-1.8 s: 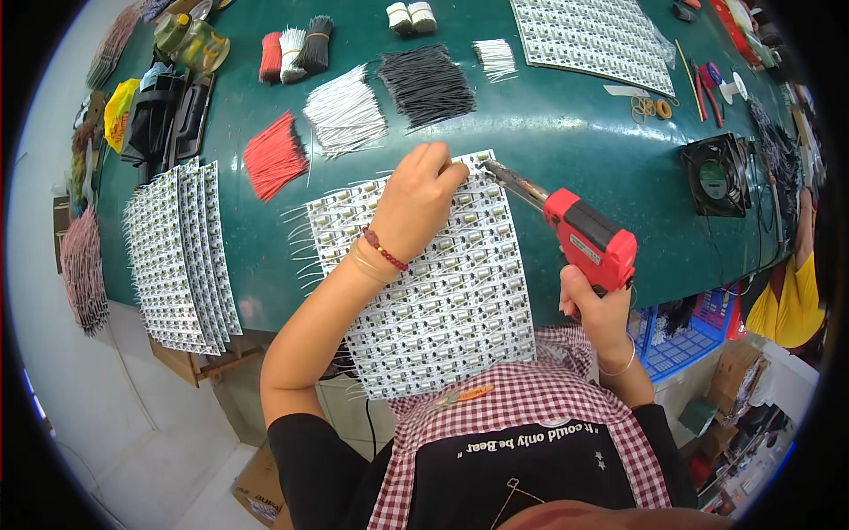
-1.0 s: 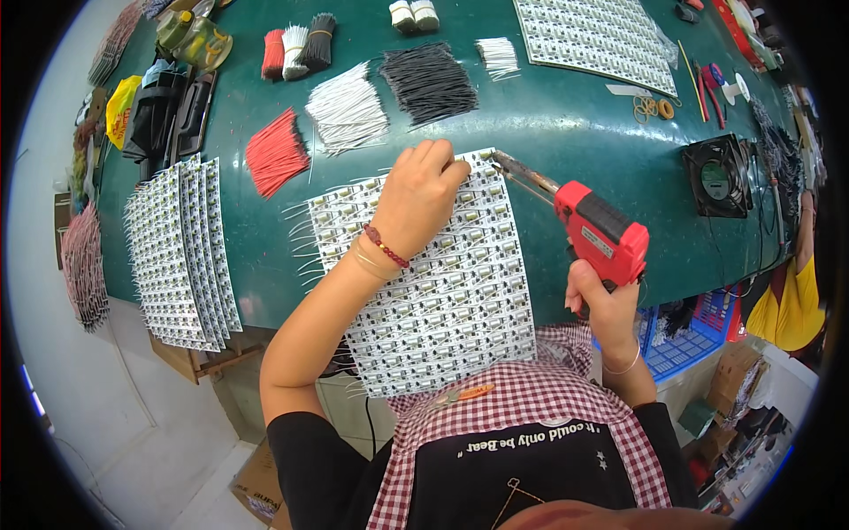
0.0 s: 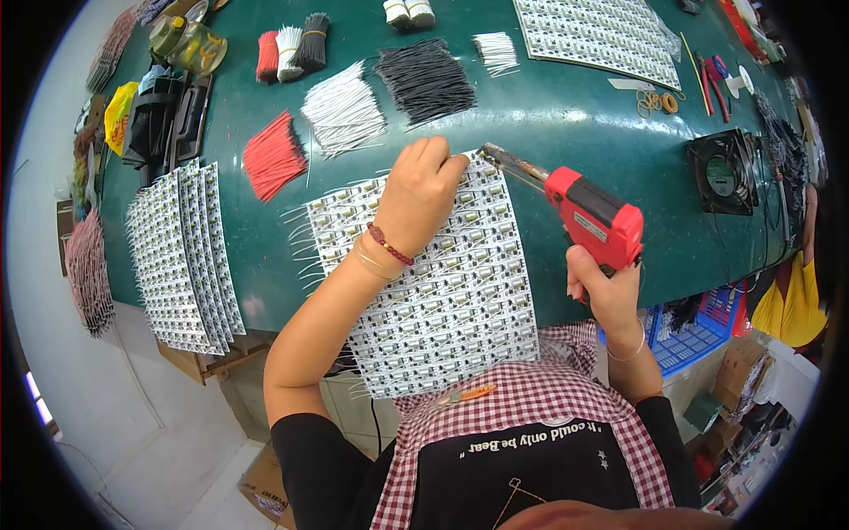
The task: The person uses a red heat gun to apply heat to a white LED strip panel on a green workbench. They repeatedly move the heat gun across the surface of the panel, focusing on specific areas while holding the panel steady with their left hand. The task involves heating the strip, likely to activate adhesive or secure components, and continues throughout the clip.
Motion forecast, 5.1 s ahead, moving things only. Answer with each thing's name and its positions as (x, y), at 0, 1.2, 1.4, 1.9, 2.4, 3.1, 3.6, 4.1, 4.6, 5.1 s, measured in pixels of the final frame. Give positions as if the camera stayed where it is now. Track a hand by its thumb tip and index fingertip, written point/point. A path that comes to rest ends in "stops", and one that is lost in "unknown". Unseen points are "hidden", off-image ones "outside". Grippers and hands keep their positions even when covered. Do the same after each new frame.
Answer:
red soldering gun: (584, 212) (574, 204) (580, 206) (585, 206) (610, 207) (676, 243) (696, 255) (682, 249) (686, 237) (715, 307)
white circuit panel with wire leads: (432, 276) (432, 276) (432, 276) (432, 276) (432, 276) (424, 288) (64, 326) (150, 268) (160, 282) (160, 282)
white circuit panel: (596, 29) (596, 29) (596, 29) (596, 29) (596, 29) (596, 29) (596, 29) (596, 29) (596, 29) (581, 13)
left hand: (454, 172)/(461, 164) (451, 156)/(458, 152) (453, 157)/(459, 152) (452, 157)/(459, 151) (437, 157)/(448, 153) (463, 367)/(486, 338) (97, 383)/(80, 380) (171, 306)/(167, 291) (143, 299)/(104, 298) (491, 11)/(461, 1)
right hand: (566, 248)/(568, 252) (558, 243)/(559, 250) (563, 244)/(564, 251) (563, 243)/(564, 246) (588, 241)/(588, 228) (655, 267)/(647, 246) (684, 274)/(668, 253) (670, 272)/(652, 250) (675, 255)/(658, 235) (699, 316)/(695, 296)

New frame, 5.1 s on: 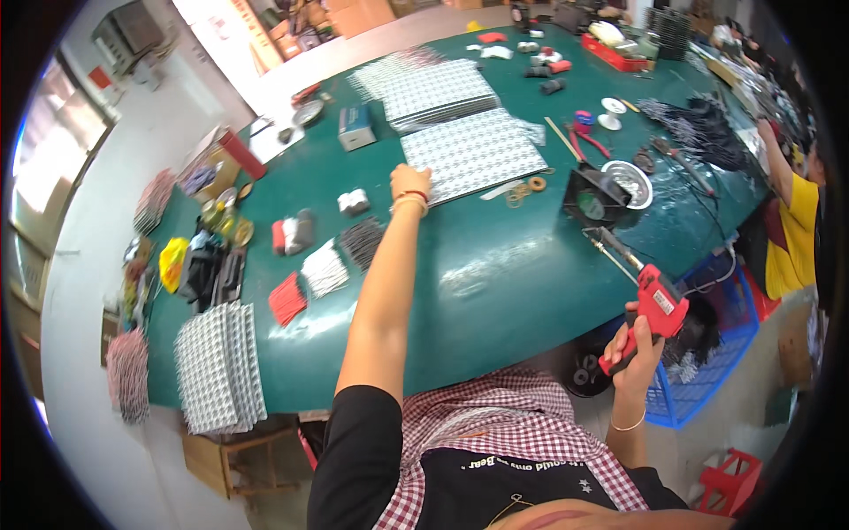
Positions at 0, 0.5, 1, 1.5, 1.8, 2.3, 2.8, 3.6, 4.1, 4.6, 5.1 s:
red soldering gun: (655, 298) (635, 283) (614, 268) (580, 284) (576, 297) (577, 301) (576, 296) (495, 319) (492, 345) (489, 353) (495, 349)
white circuit panel: (471, 152) (455, 140) (430, 287) (462, 302) (463, 303) (463, 307) (463, 304) (457, 296) stops
small bunch of short white wires: hidden hidden hidden hidden hidden hidden (401, 232) (474, 359) (474, 375) (467, 380) (465, 388)
left hand: (425, 176)/(406, 174) (402, 146)/(406, 138) (361, 256)/(373, 231) (391, 195)/(394, 193) (399, 216)/(397, 216) (400, 224)/(401, 220) (398, 237)/(400, 235) (473, 365)/(476, 358) (464, 379)/(469, 373) (460, 386)/(459, 380) (453, 395)/(454, 388)

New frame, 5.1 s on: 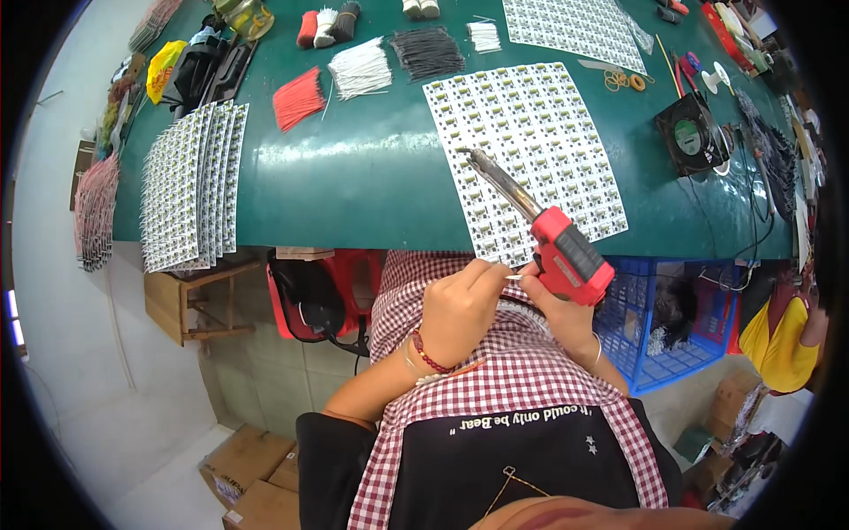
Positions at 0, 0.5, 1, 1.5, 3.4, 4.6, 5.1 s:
red soldering gun: (562, 244) (592, 277) (583, 318) (585, 328) (585, 331) (583, 320) (589, 327)
small bunch of short white wires: (513, 277) (482, 283) (481, 276) (480, 276) (477, 270) (475, 257) (475, 257)
left hand: (496, 282)/(503, 274) (461, 289)/(473, 278) (456, 291)/(474, 270) (458, 291)/(475, 270) (450, 289)/(469, 268) (453, 268)/(469, 251) (455, 268)/(468, 251)
right hand: (522, 281)/(524, 270) (564, 314)/(560, 273) (561, 348)/(563, 341) (560, 357)/(567, 345) (558, 364)/(564, 350) (555, 352)/(560, 344) (559, 359)/(563, 345)

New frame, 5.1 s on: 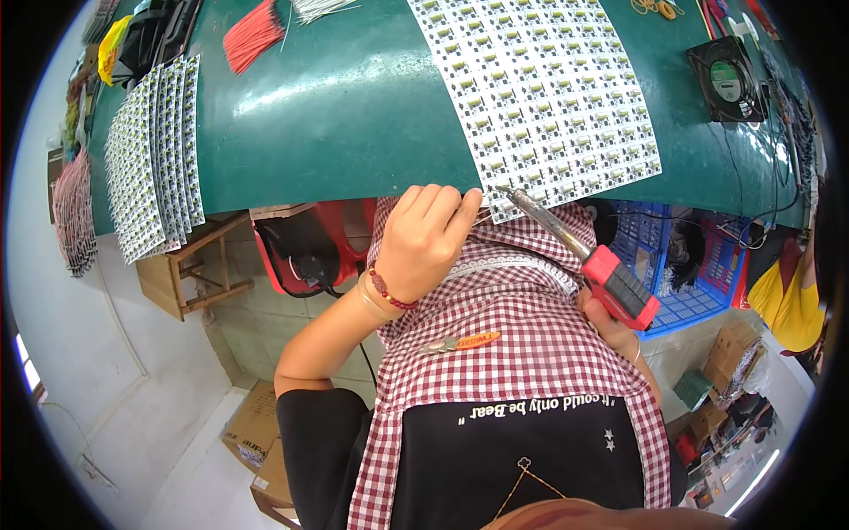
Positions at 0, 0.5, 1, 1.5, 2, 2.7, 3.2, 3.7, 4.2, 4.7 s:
red soldering gun: (608, 276) (602, 278) (599, 273) (611, 272) (603, 265) (603, 267) (598, 270) (608, 264) (601, 252) (600, 258)
small bunch of short white wires: (483, 200) (485, 198) (483, 198) (482, 199) (481, 193) (483, 192) (481, 194) (479, 196) (480, 181) (481, 180)
left hand: (458, 214)/(474, 192) (460, 214)/(476, 193) (460, 213)/(475, 193) (459, 212)/(475, 194) (457, 207)/(472, 187) (460, 205)/(475, 185) (457, 209)/(472, 186) (452, 205)/(468, 189) (455, 197)/(469, 174) (459, 195)/(473, 174)
right hand: (575, 310)/(580, 295) (573, 308)/(579, 291) (573, 305)/(577, 293) (579, 304)/(579, 297) (574, 299)/(575, 295) (572, 301)/(575, 292) (569, 304)/(572, 292) (577, 296)/(576, 289) (573, 291)/(572, 277) (571, 292)/(573, 279)

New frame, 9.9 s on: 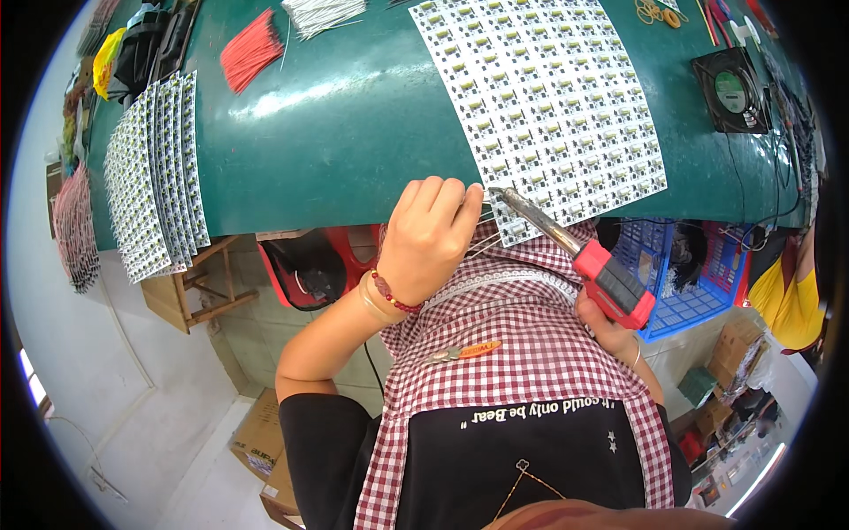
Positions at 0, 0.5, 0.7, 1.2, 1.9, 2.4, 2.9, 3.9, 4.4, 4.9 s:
red soldering gun: (600, 270) (602, 272) (615, 272) (619, 263) (606, 256) (612, 259) (612, 257) (610, 260) (598, 257) (609, 259)
small bunch of short white wires: (486, 195) (486, 195) (486, 195) (484, 190) (480, 184) (482, 183) (475, 181) stops
left hand: (458, 211)/(477, 189) (464, 212)/(477, 189) (465, 211)/(479, 188) (458, 211)/(472, 188) (457, 201)/(472, 178) (460, 200)/(471, 177) (449, 201)/(465, 179) (451, 190)/(468, 171) stops
right hand: (573, 308)/(576, 294) (574, 310)/(576, 295) (580, 310)/(579, 295) (586, 301)/(584, 282) (576, 296)/(576, 284) (578, 298)/(580, 283) (578, 295)/(579, 277) (575, 298)/(577, 282) stops

